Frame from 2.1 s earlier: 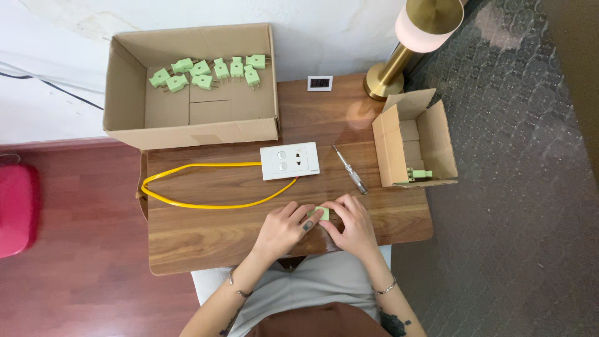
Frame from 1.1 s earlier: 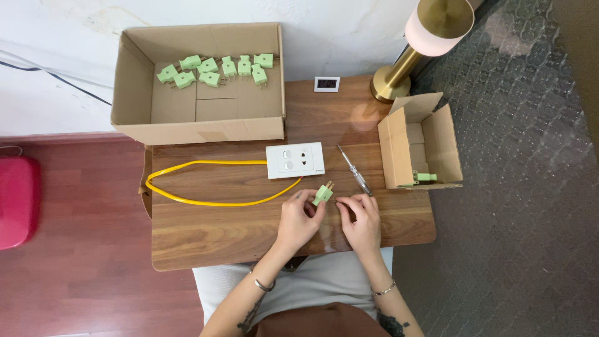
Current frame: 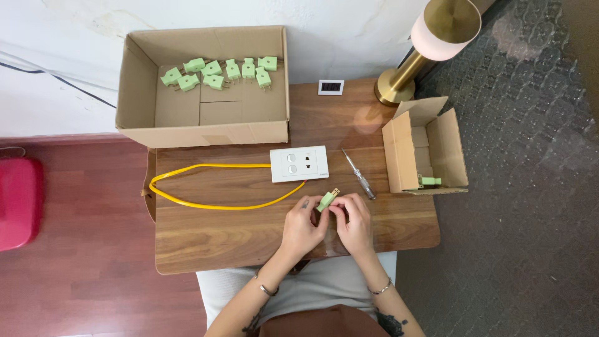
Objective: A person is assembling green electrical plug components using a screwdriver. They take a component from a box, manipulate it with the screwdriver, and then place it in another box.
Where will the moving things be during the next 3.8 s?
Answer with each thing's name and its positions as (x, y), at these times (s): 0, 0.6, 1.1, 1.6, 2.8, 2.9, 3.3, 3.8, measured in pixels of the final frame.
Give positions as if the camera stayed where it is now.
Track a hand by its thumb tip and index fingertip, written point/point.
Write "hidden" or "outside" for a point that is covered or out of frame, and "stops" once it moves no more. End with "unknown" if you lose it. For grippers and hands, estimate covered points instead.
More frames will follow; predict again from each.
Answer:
clear-handled screwdriver: (358, 174) (358, 174) (357, 178) (361, 204) (348, 215) stops
right hand: (328, 203)/(330, 204) (352, 195)/(355, 186) (355, 189)/(362, 186) (366, 214)/(368, 209) (357, 221)/(352, 220) (350, 221)/(353, 219) (346, 218)/(359, 214) (345, 218)/(354, 205)

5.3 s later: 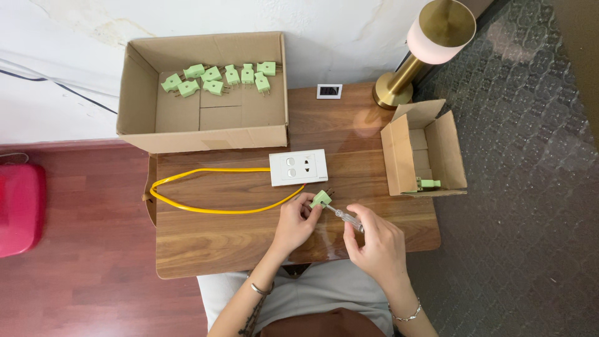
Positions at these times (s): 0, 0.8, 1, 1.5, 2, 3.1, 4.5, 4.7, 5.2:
right hand: (347, 222)/(349, 208) (349, 223)/(351, 219) (346, 219)/(351, 217) (342, 221)/(350, 216) (343, 216)/(347, 211) (343, 217)/(349, 208) (342, 222)/(347, 223) (342, 220)/(349, 223) (340, 216)/(352, 224)

